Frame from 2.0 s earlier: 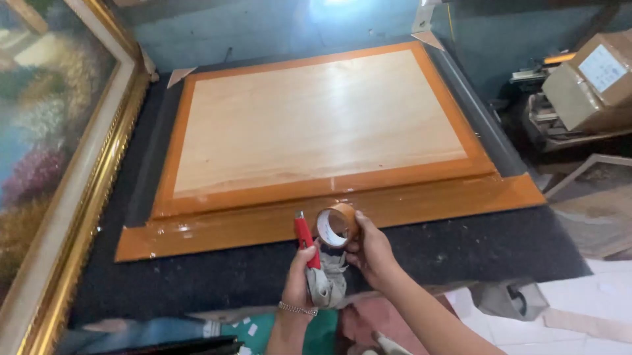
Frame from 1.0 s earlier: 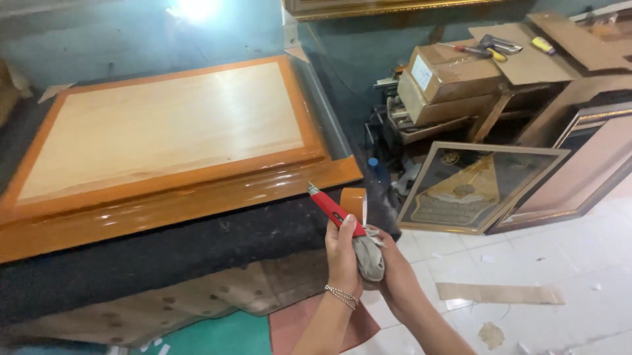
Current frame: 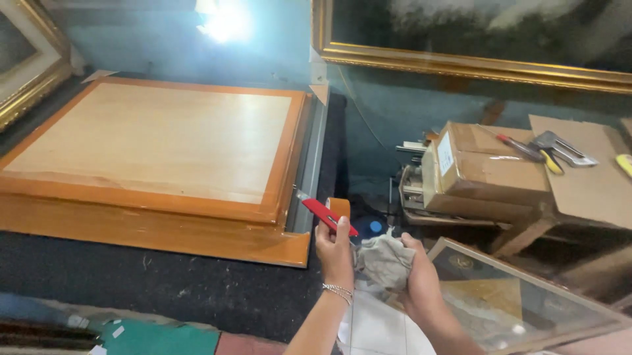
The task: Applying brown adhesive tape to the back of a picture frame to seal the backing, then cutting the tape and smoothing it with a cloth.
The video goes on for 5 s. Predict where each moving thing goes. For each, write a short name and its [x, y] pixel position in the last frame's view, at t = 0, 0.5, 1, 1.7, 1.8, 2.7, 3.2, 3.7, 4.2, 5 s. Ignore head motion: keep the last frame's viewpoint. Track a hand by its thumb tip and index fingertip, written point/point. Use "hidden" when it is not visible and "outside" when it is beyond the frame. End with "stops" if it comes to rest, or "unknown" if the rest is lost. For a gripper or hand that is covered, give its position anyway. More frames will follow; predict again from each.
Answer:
roll of brown tape: [339, 212] [235, 178] [203, 158] [242, 174] [244, 175] [255, 169] [255, 175] [250, 190] [284, 187] [316, 126]
red utility knife: [326, 214] [249, 185] [237, 179] [207, 161] [195, 154] stops
grey cloth: [383, 262] [297, 206] [265, 161] [229, 134] stops
left hand: [343, 219]/[340, 214] [263, 184]/[254, 188] [227, 162]/[224, 167] [265, 169]/[259, 190] [267, 174]/[259, 189] [263, 165]/[258, 169] [272, 185]/[270, 184] [263, 191]/[251, 190] [303, 190]/[283, 187] [328, 124]/[314, 123]
right hand: [406, 235]/[394, 241] [313, 174]/[306, 175] [255, 119]/[258, 115] [238, 142]/[216, 148] [229, 152]/[215, 150] [252, 154]/[239, 166] [261, 160]/[242, 150] [260, 162]/[250, 166] [281, 167]/[278, 164] [323, 88]/[324, 92]

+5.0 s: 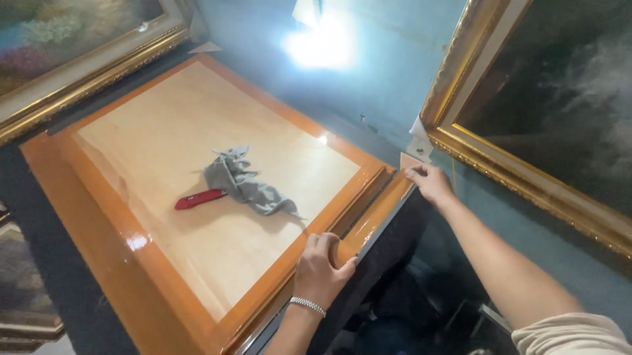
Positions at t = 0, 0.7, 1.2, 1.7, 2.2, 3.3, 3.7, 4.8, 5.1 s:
roll of brown tape: [338, 252] [337, 239] [333, 233] [340, 243] [340, 243] [334, 239] [318, 250] outside outside
left hand: [356, 260]/[337, 245] [360, 252]/[333, 236] [355, 239]/[347, 246] [362, 249]/[345, 231] [361, 249]/[343, 231] [352, 261]/[344, 254] [324, 262]/[328, 270] outside outside
right hand: [406, 172]/[408, 175] [394, 160]/[396, 159] [394, 154]/[396, 155] [392, 164]/[397, 165] [386, 164]/[391, 164] [396, 169]/[393, 165] [406, 177]/[386, 163] [210, 335]/[217, 320] [215, 344]/[219, 321]

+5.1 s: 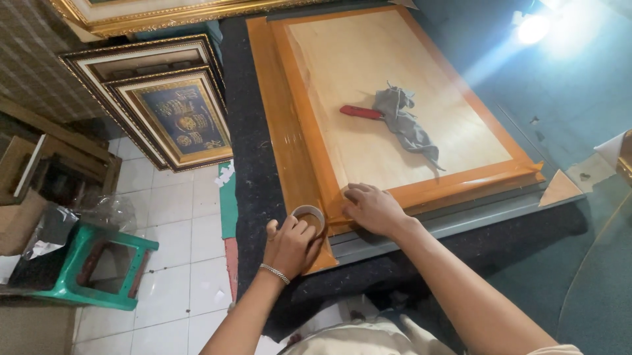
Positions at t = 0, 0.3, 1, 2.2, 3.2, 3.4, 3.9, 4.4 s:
roll of brown tape: [308, 221] [307, 220] [315, 214] [306, 215] [294, 215] [294, 216] [295, 216] [267, 192]
red utility knife: [362, 112] [362, 112] [362, 112] [368, 108] [357, 185] [332, 242] [322, 240] [351, 185]
left hand: [320, 237]/[310, 240] [319, 237]/[310, 238] [331, 216]/[324, 204] [308, 215]/[289, 200] [306, 231]/[283, 197] [306, 231]/[284, 195] [307, 231]/[285, 194] [281, 202]/[252, 179]
right hand: [341, 204]/[343, 195] [335, 229]/[344, 201] [394, 162]/[394, 161] [352, 127]/[363, 112] [347, 209]/[344, 199] [331, 260]/[341, 259] [321, 253]/[329, 257] [350, 202]/[360, 208]

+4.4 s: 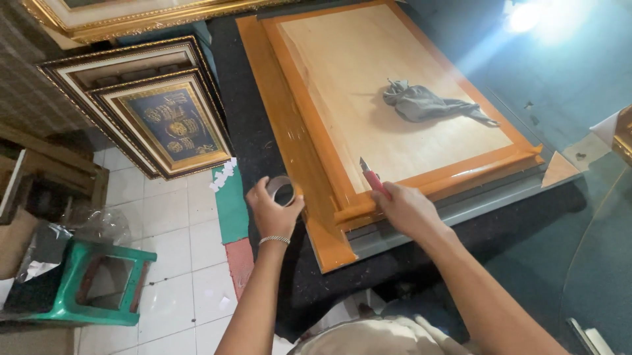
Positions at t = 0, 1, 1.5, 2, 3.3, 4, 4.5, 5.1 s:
roll of brown tape: [283, 192] [356, 159] stops
red utility knife: [373, 179] [395, 151] stops
left hand: [299, 201]/[268, 180] [339, 213]/[336, 213] [339, 232]/[329, 215] [336, 216]/[332, 216] [344, 208]/[331, 209] [352, 206]/[330, 205] [336, 183]/[324, 196] [440, 193]/[436, 173]
right hand: [374, 197]/[382, 201] [362, 218]/[346, 198] [356, 217]/[343, 198] [355, 216]/[342, 198] [354, 219]/[342, 199] [363, 205]/[357, 187] [414, 195]/[413, 183] [519, 189]/[521, 182]

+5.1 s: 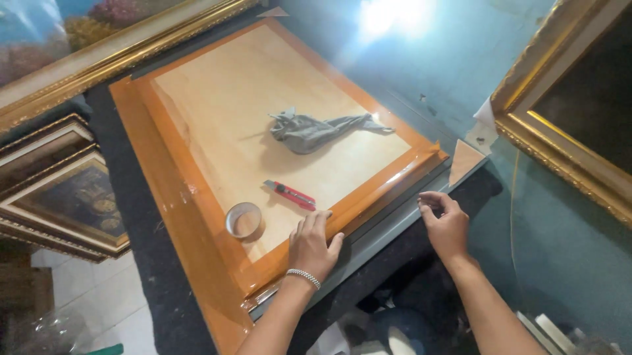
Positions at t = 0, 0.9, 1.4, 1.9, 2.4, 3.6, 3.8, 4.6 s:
grey cloth: [317, 131] [317, 131] [317, 131] [317, 131] [317, 131] [317, 131] [317, 131] [435, 199]
left hand: [339, 236]/[332, 213] [412, 182]/[405, 176] [431, 165]/[426, 156] [431, 157]/[434, 157] [428, 151]/[425, 154] [367, 164]/[366, 155] [345, 200]/[345, 191] [311, 279]/[304, 259]
right hand: [420, 205]/[420, 197] [444, 137]/[440, 138] [439, 140]/[435, 142] [438, 145]/[436, 144] [445, 149]/[438, 139] [423, 131]/[429, 128] [351, 124]/[352, 122] [419, 155]/[434, 157]

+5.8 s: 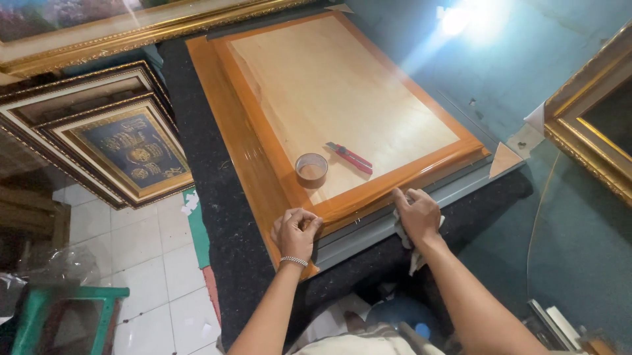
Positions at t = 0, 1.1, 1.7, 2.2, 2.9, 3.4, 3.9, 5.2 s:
grey cloth: [415, 235] [414, 196] [436, 211] [436, 215] [427, 240] [422, 242] [409, 243] [400, 246]
left hand: [321, 220]/[316, 221] [321, 219]/[316, 220] [313, 228]/[318, 221] [319, 227]/[319, 221] [364, 191]/[357, 181] [370, 191]/[370, 191] [373, 195]/[373, 192] [381, 204]/[374, 195]
right hand: [392, 191]/[403, 206] [358, 202]/[357, 198] [383, 206]/[387, 196] [381, 213]/[383, 205] [409, 201]/[406, 190] [402, 197]/[403, 188] [398, 194]/[403, 190] [396, 199]/[397, 192]

